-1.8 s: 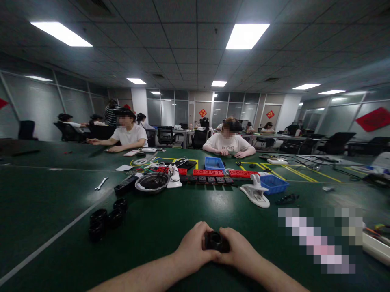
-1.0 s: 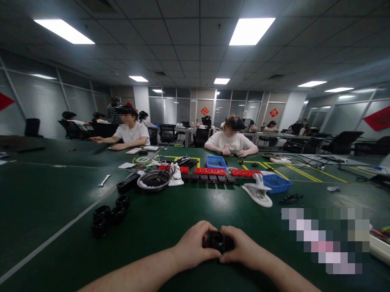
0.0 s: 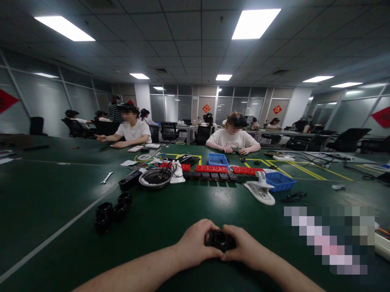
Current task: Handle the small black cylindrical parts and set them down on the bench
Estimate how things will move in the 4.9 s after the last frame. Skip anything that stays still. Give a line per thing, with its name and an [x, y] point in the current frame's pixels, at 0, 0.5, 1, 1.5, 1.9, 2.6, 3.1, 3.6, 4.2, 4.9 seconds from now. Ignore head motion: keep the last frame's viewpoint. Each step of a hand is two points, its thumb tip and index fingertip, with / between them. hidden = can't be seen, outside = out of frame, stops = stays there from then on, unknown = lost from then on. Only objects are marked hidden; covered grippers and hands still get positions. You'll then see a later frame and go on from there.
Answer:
left hand: [222, 260]/[218, 237] [219, 251]/[217, 233] [222, 258]/[216, 236] [220, 250]/[219, 233] [221, 254]/[219, 235] [218, 248]/[222, 229] [218, 249]/[216, 233] [219, 249]/[220, 231] [219, 246]/[216, 232] [219, 248]/[216, 232]
right hand: [223, 260]/[225, 244] [218, 259]/[215, 237] [219, 259]/[224, 244] [223, 259]/[216, 238] [221, 261]/[224, 242] [228, 254]/[220, 241] [215, 255]/[224, 242] [227, 255]/[216, 236] [214, 253]/[222, 238] [217, 254]/[223, 239]

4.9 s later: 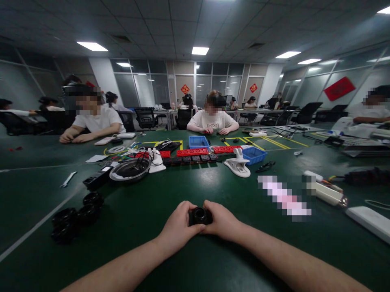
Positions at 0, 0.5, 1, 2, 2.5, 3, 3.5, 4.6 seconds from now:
left hand: [201, 227]/[197, 213] [200, 226]/[200, 205] [200, 226]/[198, 212] [201, 221]/[197, 207] [201, 227]/[203, 210] [201, 224]/[198, 210] [202, 227]/[204, 212] [201, 226]/[201, 209]
right hand: [199, 232]/[205, 217] [201, 233]/[196, 214] [196, 231]/[203, 216] [198, 224]/[205, 215] [208, 230]/[203, 221] [197, 229]/[203, 214] [206, 233]/[204, 219] [200, 234]/[206, 217]

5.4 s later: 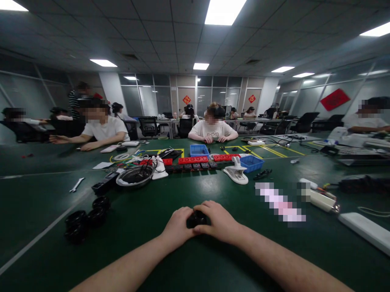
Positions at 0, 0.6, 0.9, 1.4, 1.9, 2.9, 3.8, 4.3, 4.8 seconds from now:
black plastic ring nut: [199, 217] [209, 204] [210, 207] [208, 206] [208, 206] [208, 206] [215, 207] [245, 171] [236, 181]
black threaded cylindrical body: [197, 221] [189, 212] [189, 212] [203, 233] [231, 231] [235, 188] stops
left hand: [203, 231]/[198, 219] [196, 221]/[189, 210] [195, 219]/[189, 211] [209, 244]/[197, 234] [212, 259]/[200, 235] [211, 254]/[200, 233] [205, 239]/[196, 239] stops
right hand: [197, 229]/[194, 209] [207, 208]/[210, 202] [210, 213]/[210, 199] [200, 250]/[208, 230] [229, 238]/[230, 229] [230, 191]/[236, 187] [221, 213]/[211, 204] [235, 173]/[240, 168] [233, 182]/[234, 174]

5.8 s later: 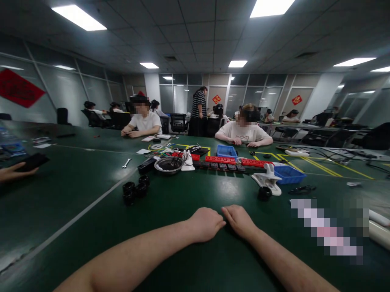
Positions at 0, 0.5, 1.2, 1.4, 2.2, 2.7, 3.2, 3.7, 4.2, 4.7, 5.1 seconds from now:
black cylindrical fitting with nut: [144, 181] [144, 181] [171, 188] [205, 206] [217, 222] [214, 216] [216, 218] [213, 215] [217, 216] [215, 217] [220, 221]
left hand: [227, 223]/[221, 228] [151, 172]/[142, 171] [182, 189]/[177, 188] [215, 213]/[211, 206] [219, 234]/[221, 216] [216, 226]/[213, 212] [219, 230]/[219, 213] [218, 227]/[212, 211] [218, 229]/[216, 212] [219, 229]/[212, 213] [220, 232]/[224, 214]
right hand: [223, 206]/[227, 220] [224, 207]/[223, 207] [224, 209]/[223, 208] [224, 207]/[221, 207] [222, 240]/[219, 226] [208, 229]/[219, 217] [221, 231]/[216, 221] [212, 227]/[220, 218] [221, 230]/[217, 221] [210, 233]/[220, 220] [225, 233]/[217, 220]

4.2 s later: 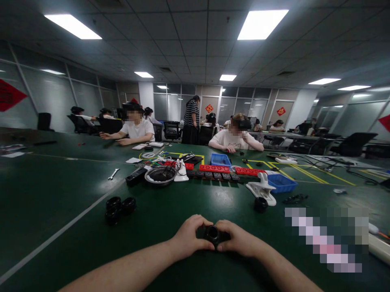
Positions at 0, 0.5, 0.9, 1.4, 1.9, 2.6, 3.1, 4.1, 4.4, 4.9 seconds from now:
left hand: [215, 252]/[212, 230] [216, 252]/[208, 232] [218, 256]/[221, 233] [217, 256]/[209, 234] [216, 257]/[218, 233] [216, 258]/[215, 234] [215, 254]/[209, 233] [213, 251]/[209, 233] [214, 251]/[214, 231] [215, 255]/[211, 234]
right hand: [218, 253]/[214, 241] [206, 256]/[216, 239] [222, 257]/[214, 240] [209, 259]/[217, 242] [223, 259]/[218, 248] [219, 269]/[212, 240] [209, 256]/[218, 244] [209, 255]/[218, 242] [215, 264]/[209, 233] [211, 261]/[216, 242]

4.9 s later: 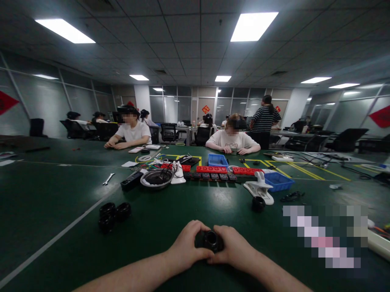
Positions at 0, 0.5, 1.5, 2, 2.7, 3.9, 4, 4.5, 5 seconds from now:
left hand: [212, 257]/[209, 236] [212, 256]/[215, 230] [210, 252]/[214, 231] [210, 253]/[208, 235] [212, 258]/[214, 237] [210, 256]/[210, 239] [209, 254]/[207, 238] [210, 257]/[213, 234] [211, 260]/[210, 240]
right hand: [209, 264]/[214, 244] [221, 260]/[209, 242] [218, 264]/[209, 242] [207, 260]/[214, 244] [215, 269]/[214, 248] [212, 266]/[215, 246] [207, 261]/[215, 245] [220, 258]/[211, 246] [205, 265]/[214, 246]

